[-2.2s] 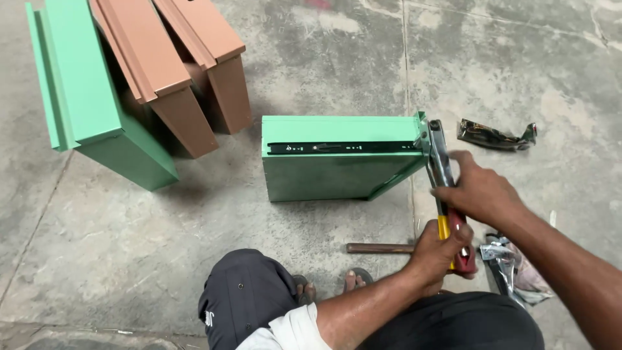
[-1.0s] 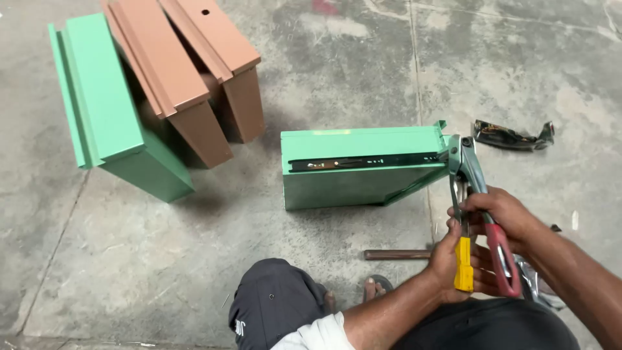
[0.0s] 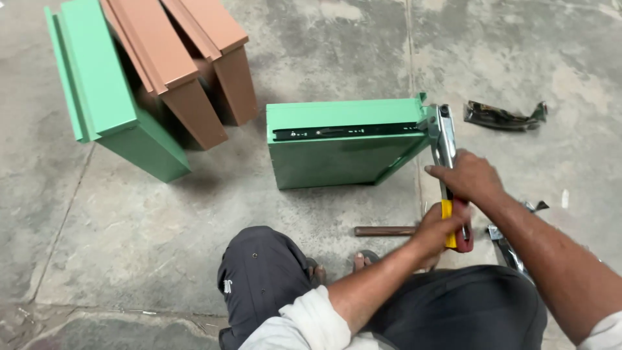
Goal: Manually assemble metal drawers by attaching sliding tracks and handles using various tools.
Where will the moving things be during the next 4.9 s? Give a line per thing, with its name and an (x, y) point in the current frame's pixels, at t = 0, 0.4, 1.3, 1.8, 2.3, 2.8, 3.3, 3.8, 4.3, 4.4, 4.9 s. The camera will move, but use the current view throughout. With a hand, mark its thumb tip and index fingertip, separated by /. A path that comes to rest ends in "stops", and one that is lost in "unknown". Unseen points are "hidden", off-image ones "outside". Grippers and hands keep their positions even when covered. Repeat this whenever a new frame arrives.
hand rivet gun with red and yellow grips: (448, 163) (441, 149) (432, 151) (404, 125) (370, 105) (365, 105) (358, 94) (363, 98) (370, 95) (369, 90) (416, 84)
left hand: (461, 210)/(462, 211) (437, 192)/(450, 206) (447, 212)/(423, 204) (394, 171)/(391, 183) (382, 153)/(382, 171) (377, 153)/(376, 170) (373, 142)/(372, 152) (374, 148)/(372, 158) (375, 145)/(371, 149) (363, 144)/(354, 146) (398, 131)/(376, 132)
right hand: (432, 171)/(453, 175) (477, 133)/(480, 138) (413, 169)/(418, 172) (416, 145)/(421, 139) (389, 109)/(390, 79) (377, 116)/(377, 80) (366, 113)/(366, 76) (381, 107)/(380, 80) (384, 113)/(384, 99) (394, 111)/(394, 103) (404, 110)/(401, 97)

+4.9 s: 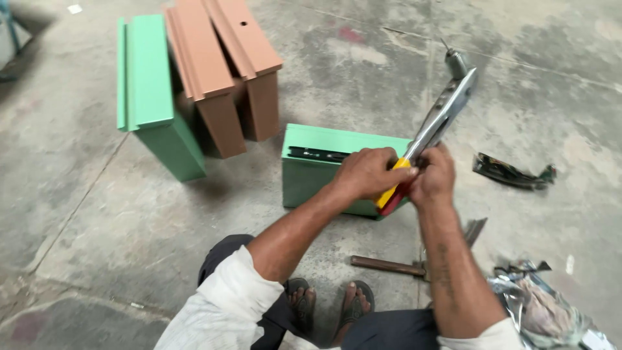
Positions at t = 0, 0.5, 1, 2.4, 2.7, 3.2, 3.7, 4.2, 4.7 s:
hand rivet gun with red and yellow grips: (432, 129) (425, 176) (448, 191) (489, 144) (489, 147) (478, 152) (470, 170) (370, 176) (356, 168)
left hand: (410, 168)/(389, 166) (480, 110)/(466, 111) (497, 135)/(484, 139) (452, 172)/(431, 162) (451, 176)/(432, 166) (436, 187)/(421, 176) (426, 195)/(406, 185) (311, 157)/(300, 145) (313, 154)/(311, 153)
right hand: (418, 151)/(418, 138) (410, 195)/(409, 178) (438, 202)/(434, 187) (450, 161)/(458, 149) (459, 162)/(471, 147) (448, 180)/(458, 167) (430, 192)/(433, 181) (383, 175)/(384, 145) (364, 165)/(362, 140)

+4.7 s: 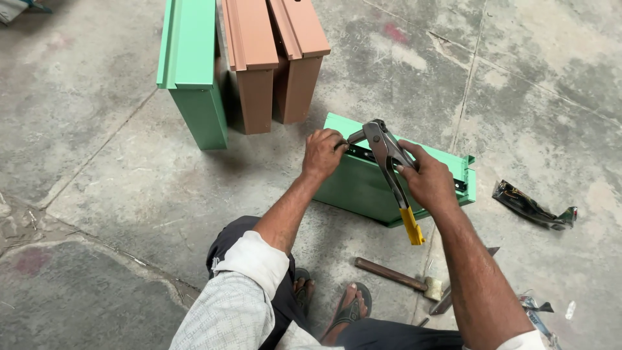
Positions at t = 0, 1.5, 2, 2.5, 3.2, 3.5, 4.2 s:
hand rivet gun with red and yellow grips: (391, 170) (384, 171) (386, 177) (397, 170) (402, 190) (398, 179) (394, 190)
left hand: (346, 146)/(344, 145) (400, 207)/(420, 226) (381, 216)/(426, 246) (392, 216)/(411, 234) (406, 234)/(425, 256) (394, 221)/(414, 246) (392, 234)/(413, 254)
right hand: (399, 169)/(403, 143) (378, 164)/(386, 154) (371, 188)/(375, 188) (425, 156)/(437, 148) (390, 203)/(402, 212) (405, 167)/(408, 179) (377, 187)/(386, 189)

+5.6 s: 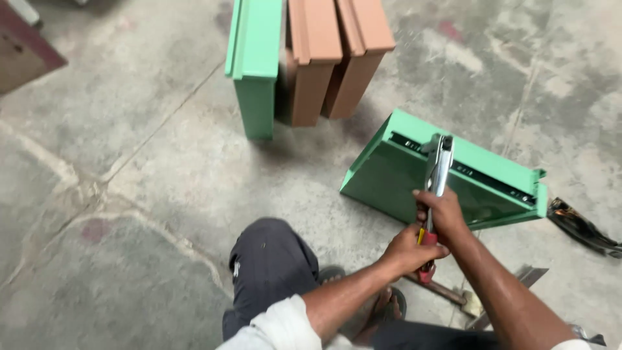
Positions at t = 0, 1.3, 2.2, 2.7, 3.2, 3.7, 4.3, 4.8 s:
hand rivet gun with red and yellow grips: (433, 192) outside (553, 226) outside outside outside outside outside
green metal drawer with black slide: (437, 175) (437, 175) (432, 232) outside (615, 224) (607, 215) (610, 203) outside
salmon metal drawer with lock hole: (360, 51) (360, 51) (360, 51) (360, 51) (360, 51) (362, 21) (386, 73) (426, 140)
left hand: (441, 250)/(428, 246) (435, 123)/(419, 104) (357, 212)/(353, 193) (350, 164)/(340, 148) (378, 128)/(370, 111) (398, 42)/(373, 21) (385, 118)/(380, 93) (362, 167)/(377, 134)
right hand: (417, 193)/(425, 195) (605, 208)/(608, 202) (523, 229)/(525, 224) outside unknown

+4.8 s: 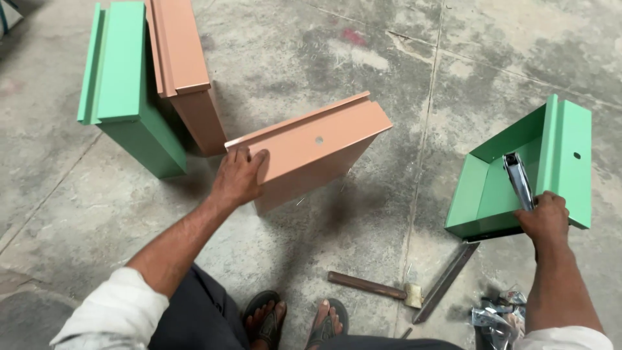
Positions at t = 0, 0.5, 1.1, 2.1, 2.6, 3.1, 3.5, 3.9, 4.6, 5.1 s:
hand rivet gun with red and yellow grips: (523, 190) (391, 202) (401, 227) (271, 159) (294, 154) (309, 177) (299, 265) (281, 266) stops
salmon metal drawer with lock hole: (311, 151) (254, 186) (292, 199) (308, 200) stops
black drawer slide rail: hidden hidden hidden outside outside (456, 308) (474, 198) (320, 182) (300, 179) (304, 182)
left hand: (258, 190)/(264, 153) (331, 208)/(341, 177) (323, 220)/(351, 182) (283, 163)/(276, 144) (291, 170)/(285, 141) (307, 196)/(319, 171) (300, 271)/(310, 262) (335, 209)/(330, 190) (314, 191)/(310, 176) (321, 194)/(315, 178)
right hand: (516, 213)/(536, 201) (378, 209)/(385, 193) (391, 230)/(390, 223) outside unknown

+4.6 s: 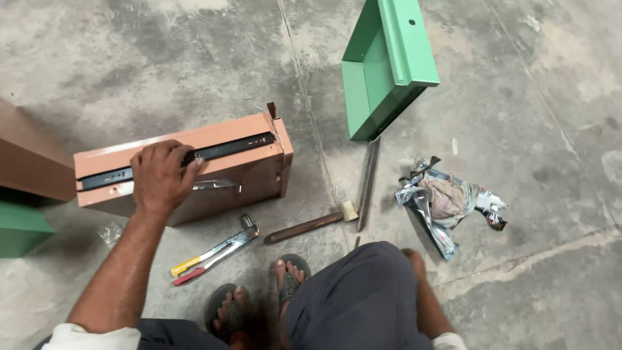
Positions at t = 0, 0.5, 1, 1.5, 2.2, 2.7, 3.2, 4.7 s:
black drawer slide rail: (180, 160) (187, 162) (199, 167) (204, 164) (205, 165) (204, 166) (206, 163) (192, 166)
left hand: (202, 165)/(190, 153) (212, 164)/(196, 152) (225, 169)/(209, 159) (230, 166)/(215, 155) (227, 169)/(212, 159) stops

